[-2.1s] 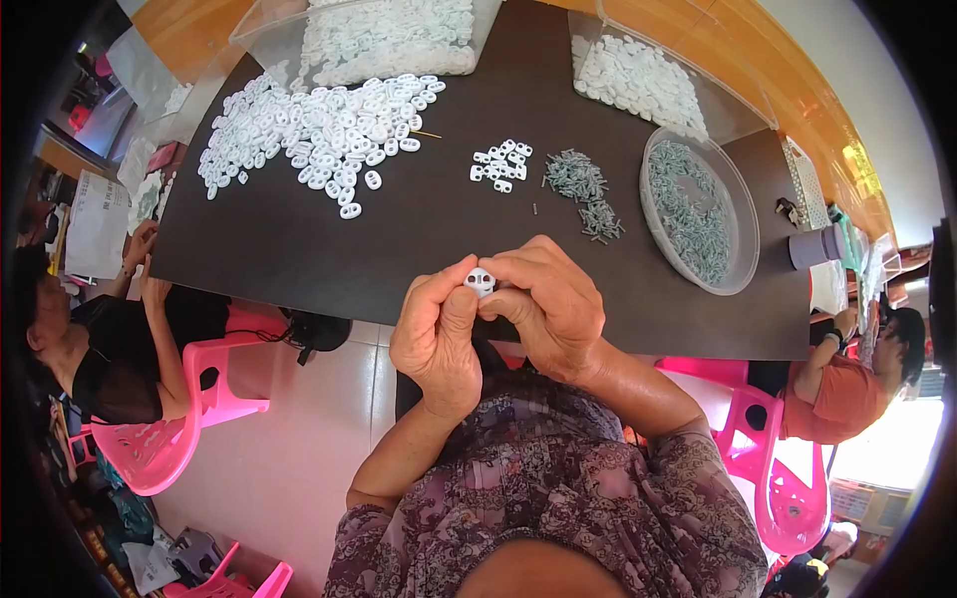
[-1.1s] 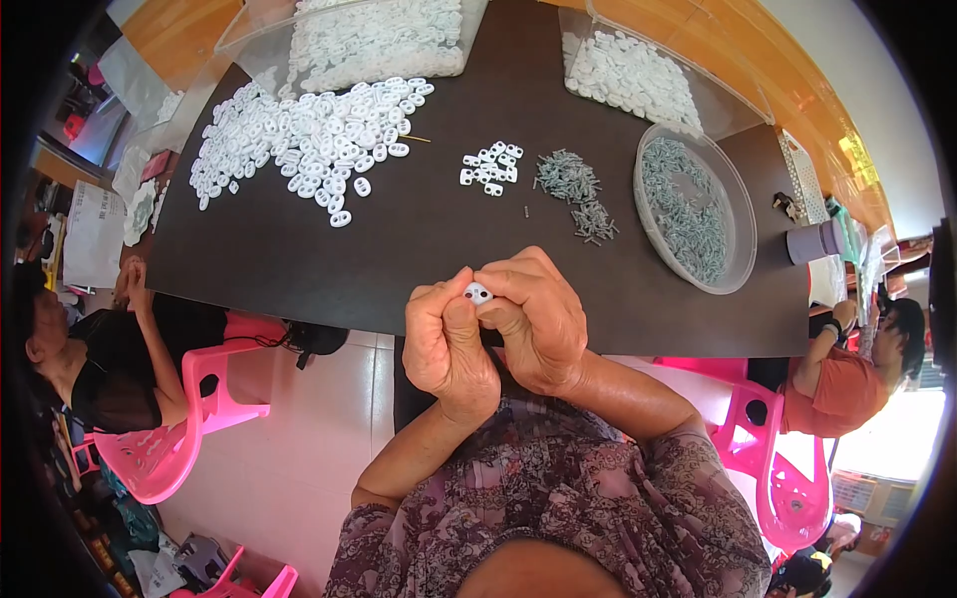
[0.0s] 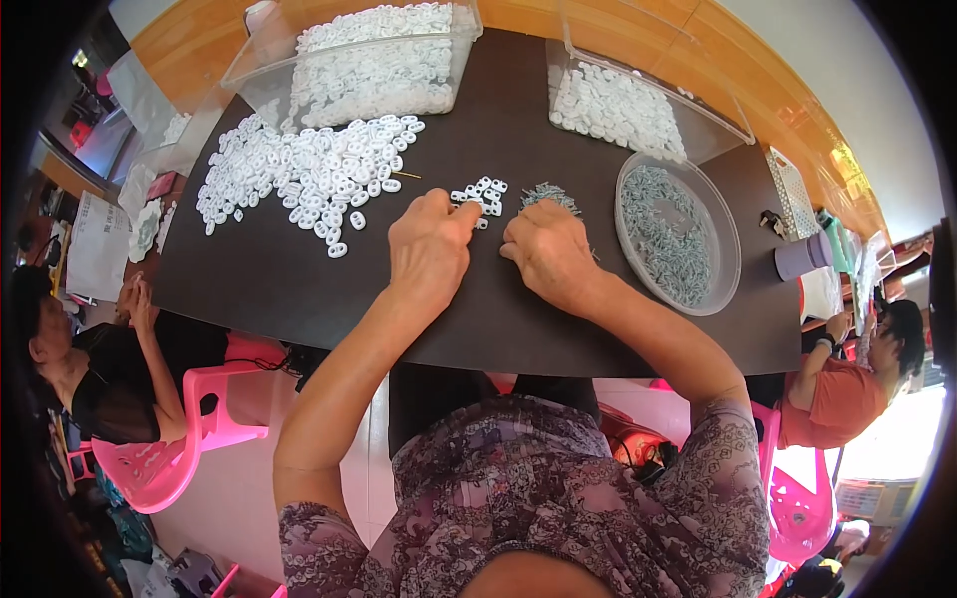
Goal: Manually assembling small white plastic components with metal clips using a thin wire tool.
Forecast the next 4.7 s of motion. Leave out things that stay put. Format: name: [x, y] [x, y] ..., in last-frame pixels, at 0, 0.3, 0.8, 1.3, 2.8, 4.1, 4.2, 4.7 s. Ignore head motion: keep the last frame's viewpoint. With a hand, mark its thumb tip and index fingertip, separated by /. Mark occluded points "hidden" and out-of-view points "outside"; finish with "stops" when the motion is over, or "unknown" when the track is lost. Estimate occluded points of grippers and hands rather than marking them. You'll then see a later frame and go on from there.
white oval two-hole shell: [357, 220] [357, 220] [357, 220] [357, 220] [357, 220] [378, 225] [397, 241] [452, 279]
small white plastic insert: [480, 223] [478, 238] [476, 266] [473, 296] [449, 309] [377, 308] [387, 306] [435, 311]
small grey metal spring: hidden hidden hidden [486, 296] [462, 308] [395, 299] [407, 295] [447, 298]
left hand: [460, 227]/[471, 213] [465, 232]/[478, 226] [473, 240]/[478, 238] [469, 292]/[474, 290] [449, 307]/[457, 304] [373, 309]/[382, 301] [381, 304]/[389, 296] [435, 311]/[433, 294]
right hand: [509, 248]/[517, 242] [510, 250]/[516, 247] [537, 255]/[535, 247] [497, 301]/[496, 285] [469, 309]/[466, 296] [380, 222]/[383, 214] [405, 239]/[407, 233] [466, 274]/[460, 263]

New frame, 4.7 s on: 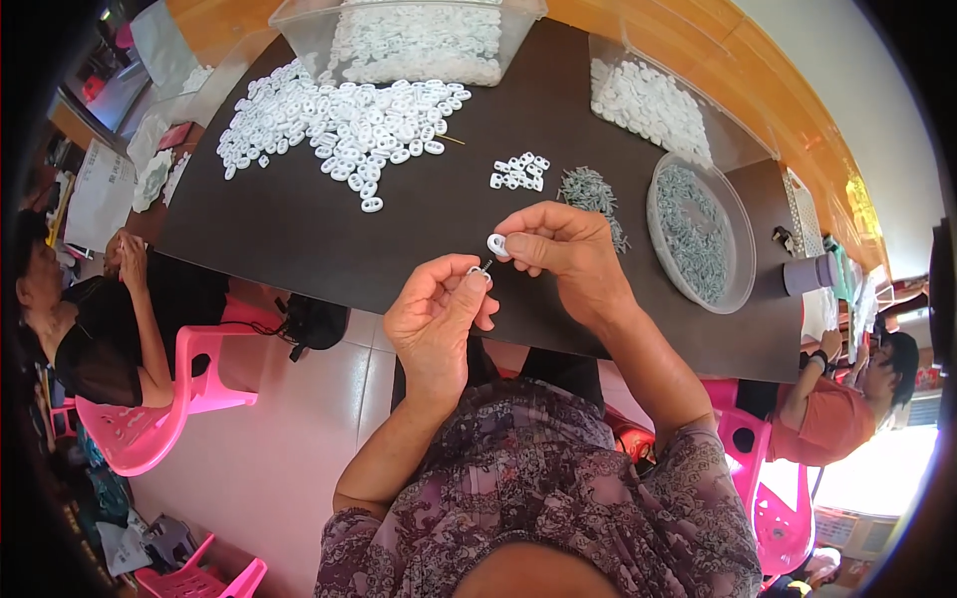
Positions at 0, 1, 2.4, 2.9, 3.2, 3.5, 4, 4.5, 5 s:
white oval two-hole shell: [498, 244] [491, 255] [498, 267] [500, 278] [491, 278] [493, 279] [499, 290] [495, 298] [499, 308]
small white plastic insert: [480, 274] [483, 274] [497, 279] [498, 289] [491, 290] [495, 294] [498, 303] [495, 309] hidden
left hand: [477, 275]/[475, 258] [485, 276]/[481, 261] [483, 277]/[485, 250] [487, 290]/[488, 262] [474, 292]/[476, 267] [474, 293]/[476, 265] [481, 305]/[486, 277] [478, 313]/[482, 287] [482, 323]/[486, 297]
right hand: [511, 242]/[504, 230] [507, 252]/[501, 244] [509, 284]/[502, 252] [506, 290]/[507, 259] [498, 293]/[500, 256] [496, 305]/[501, 263] [497, 305]/[506, 273] [497, 309]/[503, 280] [496, 320]/[506, 290]

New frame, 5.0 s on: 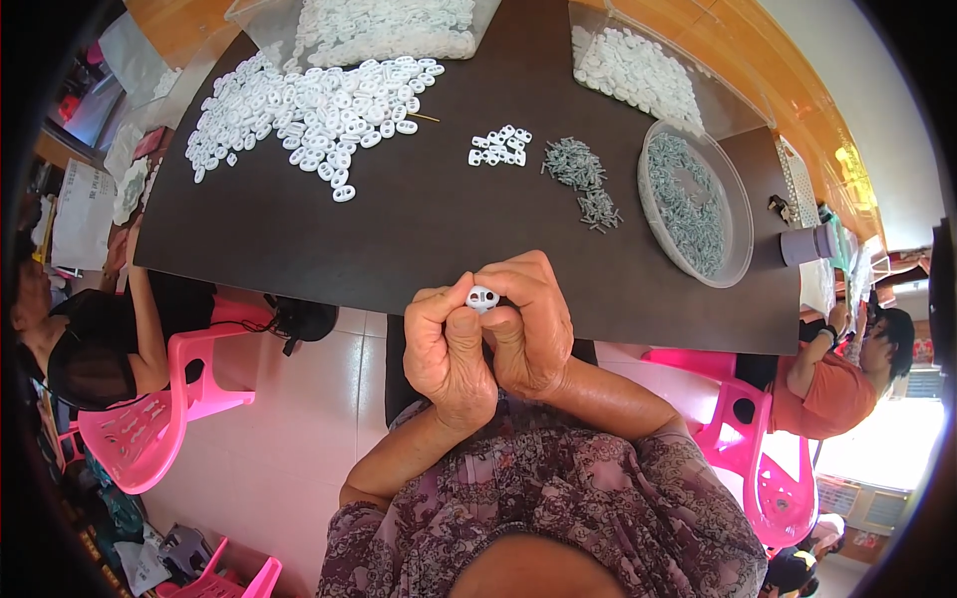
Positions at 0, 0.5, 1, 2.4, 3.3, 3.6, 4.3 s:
small white plastic insert: [474, 157] [474, 157] [474, 157] hidden [463, 219] [462, 218] [475, 244]
left hand: [466, 312]/[469, 284] [460, 305]/[463, 279] [331, 214]/[330, 194] [459, 167]/[460, 162] [461, 221]/[465, 213] [462, 220]/[465, 211] [475, 240]/[483, 234]
right hand: [480, 310]/[489, 276] [475, 296]/[480, 271] [693, 76]/[694, 64] [593, 186]/[590, 173] [544, 174]/[542, 168] [529, 170]/[535, 170] [511, 245]/[510, 232]

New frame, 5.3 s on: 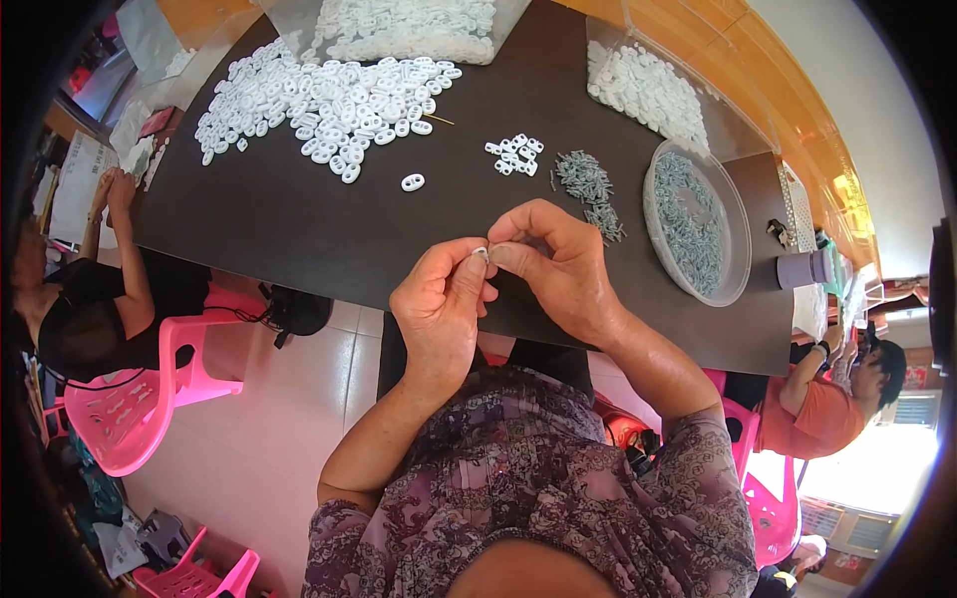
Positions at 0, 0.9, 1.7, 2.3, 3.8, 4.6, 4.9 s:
white oval two-hole shell: [413, 182] [413, 182] [413, 182] [420, 195] hidden [463, 246] [463, 244]
small white plastic insert: [480, 254] [466, 251] [443, 244] [402, 248] [461, 259] [463, 256] [469, 256]
small grey metal spring: [487, 253] [475, 249] [455, 238] [410, 237] [467, 251] hidden hidden
left hand: [480, 256]/[488, 248] [462, 250]/[471, 239] [439, 245]/[445, 230] [398, 249]/[401, 226] [462, 262]/[464, 238] [463, 261]/[455, 225] [457, 254]/[454, 221]
right hand: [495, 257]/[496, 241] [491, 249]/[488, 238] [476, 233]/[469, 221] [433, 192]/[430, 179] unknown

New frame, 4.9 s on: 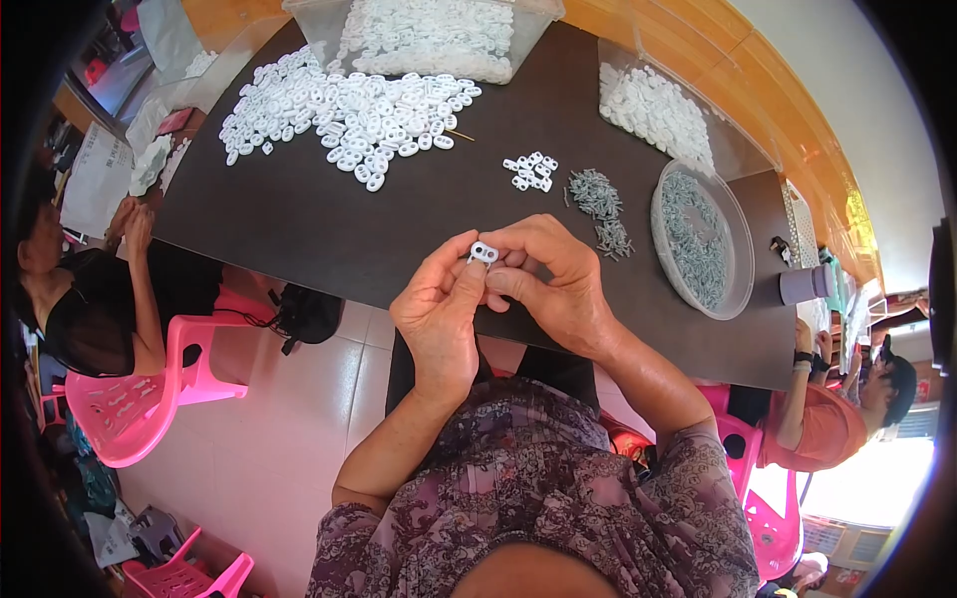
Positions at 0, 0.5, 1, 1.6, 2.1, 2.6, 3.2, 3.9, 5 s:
white oval two-hole shell: [483, 253] [496, 254] [499, 257] [506, 266] [509, 273] [507, 271] [511, 279] [510, 288] [515, 302]
small white plastic insert: [487, 265] [497, 266] [499, 271] [503, 279] [506, 285] [504, 285] [506, 292] [506, 303] hidden
left hand: [476, 262]/[474, 232] [481, 262]/[485, 235] [487, 268]/[486, 240] [492, 276]/[493, 248] [494, 286]/[492, 257] [489, 282]/[493, 250] [490, 295]/[491, 262] [489, 304]/[491, 272] [496, 314]/[494, 286]
right hand: [500, 272]/[489, 241] [507, 274]/[502, 242] [508, 283]/[505, 246] [510, 288]/[514, 254] [513, 291]/[521, 259] [507, 294]/[514, 256] [503, 294]/[517, 265] [501, 305]/[519, 272] [498, 311]/[519, 286]

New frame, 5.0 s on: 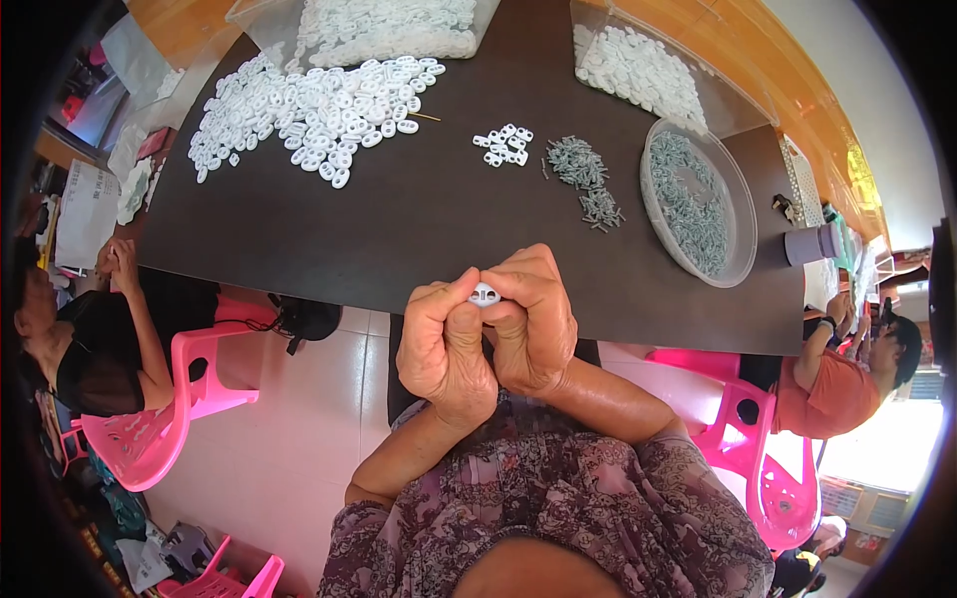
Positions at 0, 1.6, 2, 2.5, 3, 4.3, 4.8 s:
white oval two-hole shell: [484, 295] [476, 305] [479, 295] [719, 39] hidden hidden hidden
small white plastic insert: [480, 141] [480, 141] [480, 141] [480, 141] [480, 141] [470, 203] [490, 224]
left hand: [470, 306]/[467, 275] [463, 318]/[461, 286] [466, 307]/[466, 274] [530, 377]/[559, 341] [629, 496]/[664, 548] [460, 201]/[459, 200] [480, 216]/[486, 216]
right hand: [473, 302]/[491, 275] [475, 314]/[485, 281] [477, 302]/[488, 276] [723, 48]/[726, 40] [691, 47]/[690, 35] [546, 180]/[553, 179] [513, 223]/[511, 212]

